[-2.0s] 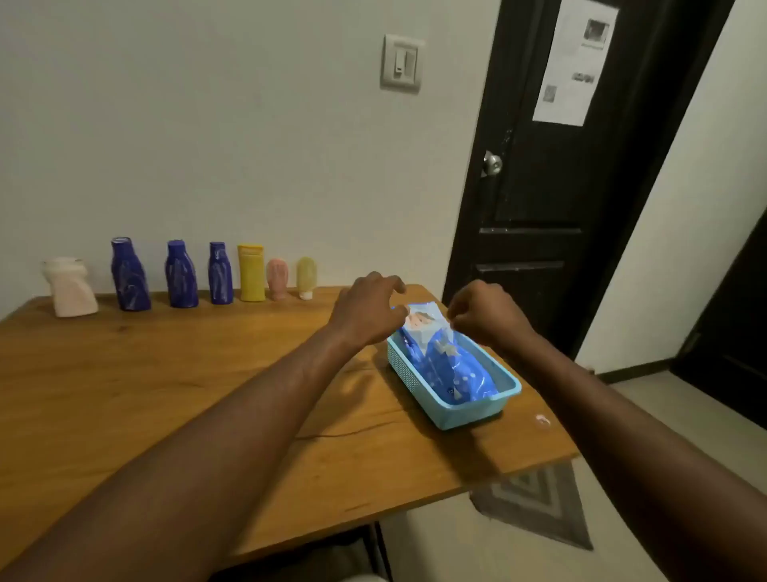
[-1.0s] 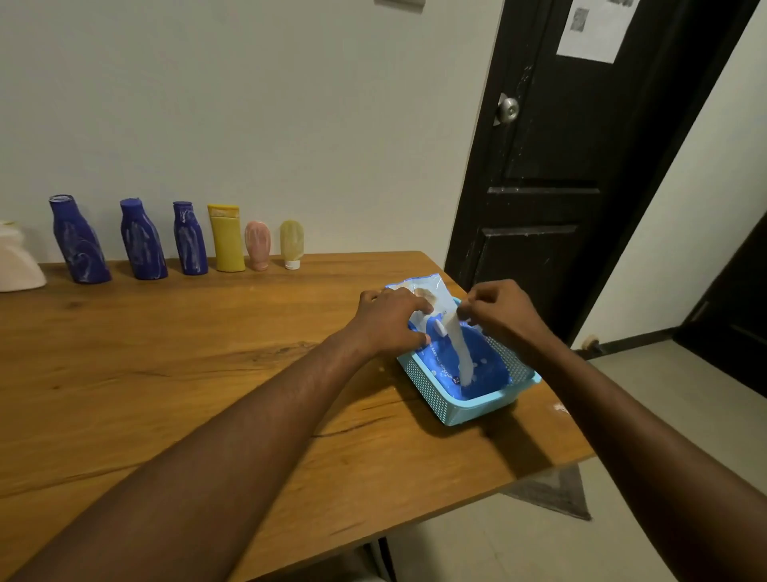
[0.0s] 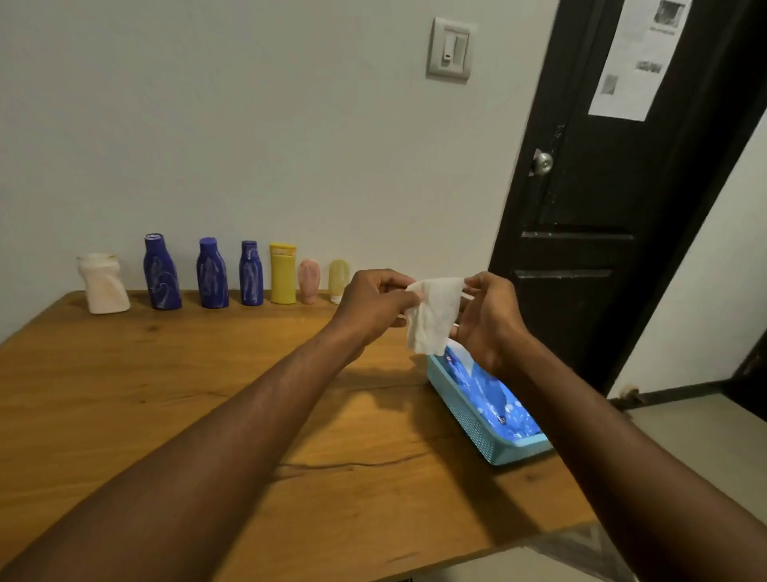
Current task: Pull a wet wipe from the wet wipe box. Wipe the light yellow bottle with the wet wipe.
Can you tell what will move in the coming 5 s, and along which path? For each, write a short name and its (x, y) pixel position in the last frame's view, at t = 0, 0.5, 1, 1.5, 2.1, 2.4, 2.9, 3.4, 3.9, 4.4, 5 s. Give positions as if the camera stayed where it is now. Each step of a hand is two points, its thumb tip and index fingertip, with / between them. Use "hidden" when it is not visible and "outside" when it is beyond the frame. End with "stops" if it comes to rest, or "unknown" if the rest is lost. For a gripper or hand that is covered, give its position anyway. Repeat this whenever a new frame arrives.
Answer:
white wet wipe: (434, 313) (379, 294) (378, 277) (374, 285) (356, 288) (322, 331) (295, 351) (274, 339) (296, 330) (297, 349) (295, 371)
light yellow bottle with white cap: (338, 278) (338, 278) (338, 278) (339, 284) (327, 310) (308, 365) (280, 367) (265, 346) (278, 354) (273, 357) (266, 357)
left hand: (416, 296)/(417, 289) (338, 267)/(341, 261) (343, 262)/(345, 249) (337, 268)/(341, 268) (324, 283)/(329, 291) (303, 327)/(313, 330) (279, 330)/(292, 335) (263, 329)/(272, 319) (279, 334)/(291, 328) (275, 334)/(286, 327) (267, 334)/(278, 331)
right hand: (466, 282)/(443, 292) (383, 289)/(378, 278) (380, 270)/(381, 266) (376, 276)/(378, 273) (359, 273)/(352, 274) (334, 334)/(317, 330) (300, 352)/(296, 339) (285, 339)/(273, 331) (303, 335)/(292, 320) (305, 343)/(291, 333) (290, 350)/(282, 345)

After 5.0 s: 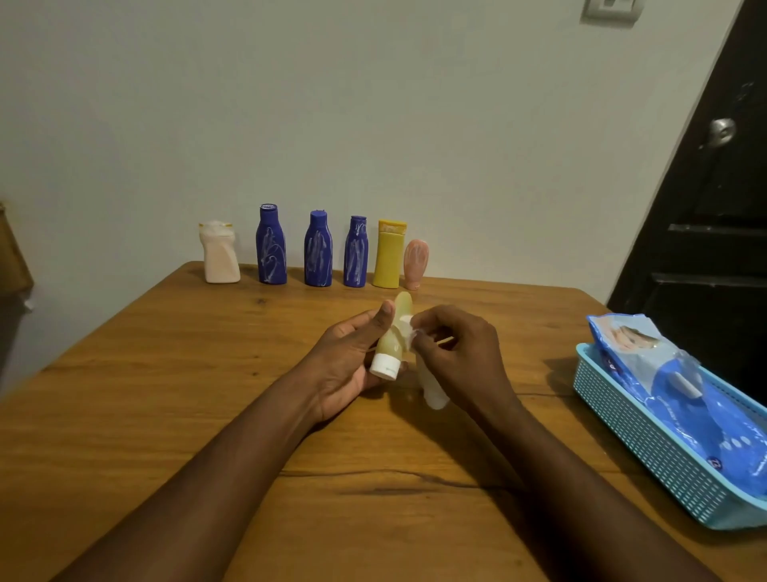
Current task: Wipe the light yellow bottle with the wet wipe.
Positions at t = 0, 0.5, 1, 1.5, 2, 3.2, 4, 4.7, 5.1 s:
white wet wipe: (419, 358) (388, 353) (399, 339) (425, 334) (416, 363) (383, 348) (385, 352) (419, 339) (435, 333)
light yellow bottle with white cap: (393, 337) (385, 334) (390, 341) (403, 336) (388, 331) (384, 335) (384, 337) (393, 346) (405, 353)
left hand: (394, 310)/(397, 310) (389, 305)/(391, 318) (395, 307)/(402, 324) (390, 308)/(399, 316) (370, 307)/(375, 309) (377, 300)/(387, 310) (388, 307)/(383, 312) (410, 315)/(410, 321) (422, 323)/(424, 330)
right hand: (414, 333)/(407, 326) (404, 348)/(389, 337) (407, 339)/(397, 338) (425, 323)/(420, 301) (412, 343)/(404, 338) (394, 351)/(384, 336) (396, 363)/(380, 353) (420, 326)/(412, 315) (441, 314)/(430, 300)

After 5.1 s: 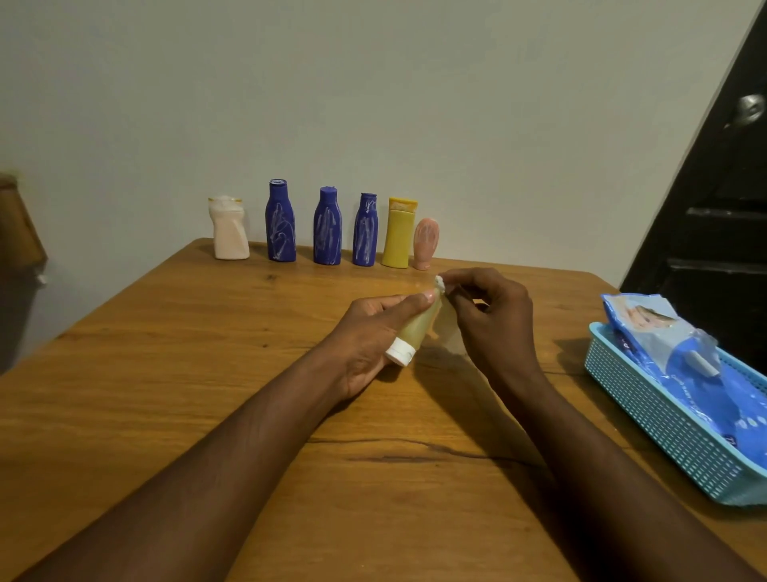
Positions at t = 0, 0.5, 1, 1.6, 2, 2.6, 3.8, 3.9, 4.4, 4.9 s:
white wet wipe: (446, 307) (441, 288) (414, 313) (414, 328) (400, 304) (419, 333) (438, 291) (423, 288) (384, 338) (407, 336)
light yellow bottle with white cap: (416, 325) (419, 317) (399, 311) (392, 309) (395, 308) (394, 302) (421, 321) (411, 308) (370, 295) (380, 294)
left hand: (433, 297)/(435, 305) (418, 283)/(429, 296) (393, 275)/(403, 288) (381, 277)/(392, 289) (393, 272)/(403, 289) (392, 279)/(387, 282) (419, 295)/(424, 291) (404, 286)/(404, 282) (358, 276)/(346, 280) (371, 278)/(354, 276)
right hand: (453, 289)/(442, 274) (452, 286)/(445, 270) (421, 307)/(409, 294) (414, 308)/(401, 296) (412, 309)/(398, 290) (425, 315)/(408, 300) (449, 286)/(444, 273) (435, 292)/(430, 282) (397, 325)/(383, 313) (413, 319)/(402, 307)

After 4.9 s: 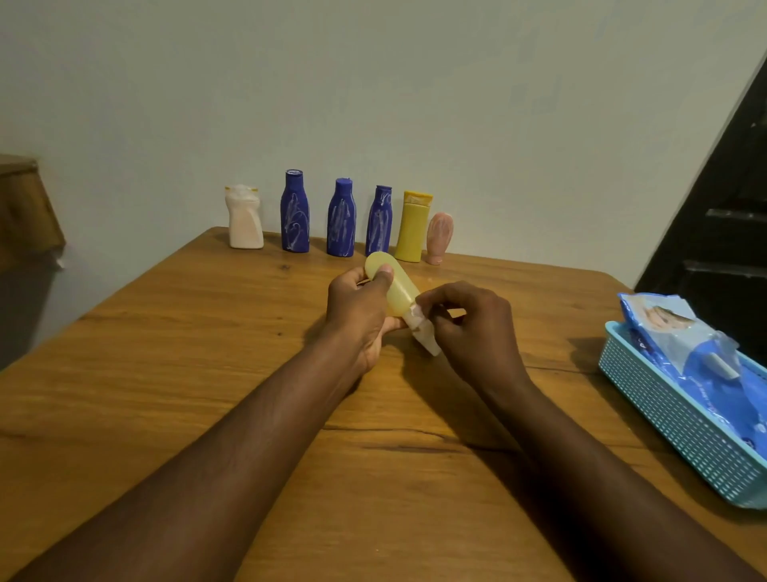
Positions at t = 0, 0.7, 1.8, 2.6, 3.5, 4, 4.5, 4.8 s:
white wet wipe: (422, 329) (423, 321) (414, 314) (415, 314) (421, 299) (421, 297) (434, 305) (457, 271)
light yellow bottle with white cap: (395, 287) (399, 285) (397, 286) (397, 273) (392, 290) (398, 286) (420, 292) (446, 313)
left hand: (387, 270)/(369, 268) (391, 272)/(379, 265) (403, 260)/(411, 270) (402, 263)/(402, 263) (396, 279)/(389, 287) (398, 275)/(392, 281) (424, 287)/(419, 278) (451, 306)/(452, 290)
right hand: (428, 312)/(418, 300) (428, 303)/(422, 298) (417, 294)/(411, 282) (430, 300)/(418, 288) (430, 308)/(424, 296) (435, 305)/(429, 297) (446, 298)/(432, 285) (474, 279)/(463, 261)

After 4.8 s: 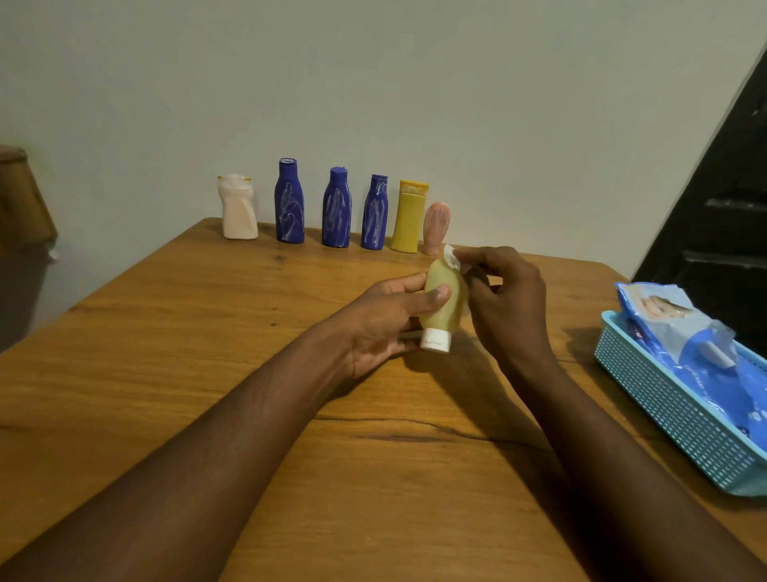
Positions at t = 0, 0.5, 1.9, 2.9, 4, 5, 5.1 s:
white wet wipe: (452, 260) (449, 260) (449, 285) (469, 286) (437, 283) (410, 343) (411, 343)
light yellow bottle with white cap: (441, 302) (428, 298) (426, 291) (440, 299) (422, 296) (399, 281) (399, 278)
left hand: (446, 295)/(447, 279) (441, 285)/(446, 259) (430, 283)/(424, 259) (445, 277)/(450, 289) (416, 274)/(426, 278) (384, 268)/(385, 277) (384, 266)/(380, 277)
right hand: (469, 269)/(458, 249) (456, 267)/(447, 245) (455, 271)/(458, 261) (473, 265)/(478, 247) (451, 284)/(440, 267) (419, 315)/(401, 305) (417, 314)/(399, 304)

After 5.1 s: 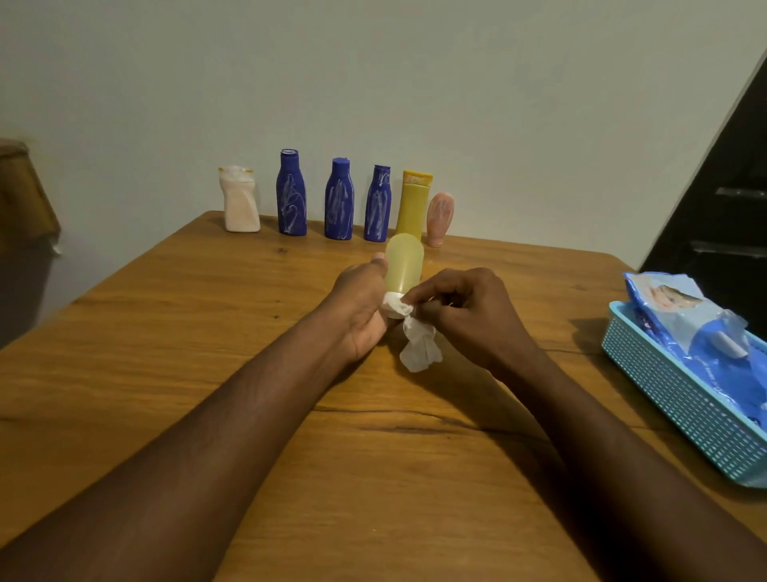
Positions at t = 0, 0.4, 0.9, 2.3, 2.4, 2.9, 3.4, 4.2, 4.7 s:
white wet wipe: (415, 335) (435, 299) (419, 293) (425, 282) (405, 277) (408, 287) (428, 271) (445, 330) (463, 257)
light yellow bottle with white cap: (403, 270) (419, 269) (404, 281) (395, 279) (388, 277) (393, 265) (409, 271) (416, 270) (441, 290)
left hand: (387, 257)/(383, 269) (409, 251)/(417, 260) (411, 274)/(405, 272) (410, 264)/(397, 272) (406, 268)/(403, 273) (416, 278)/(411, 276) (419, 264)/(413, 268) (425, 270)/(409, 255) (444, 291)/(446, 274)
right hand: (421, 306)/(403, 296) (449, 272)/(436, 257) (428, 288)/(411, 276) (427, 283)/(422, 268) (414, 292)/(407, 274) (409, 298)/(401, 288) (441, 275)/(429, 261) (443, 287)/(434, 294) (479, 257)/(464, 248)

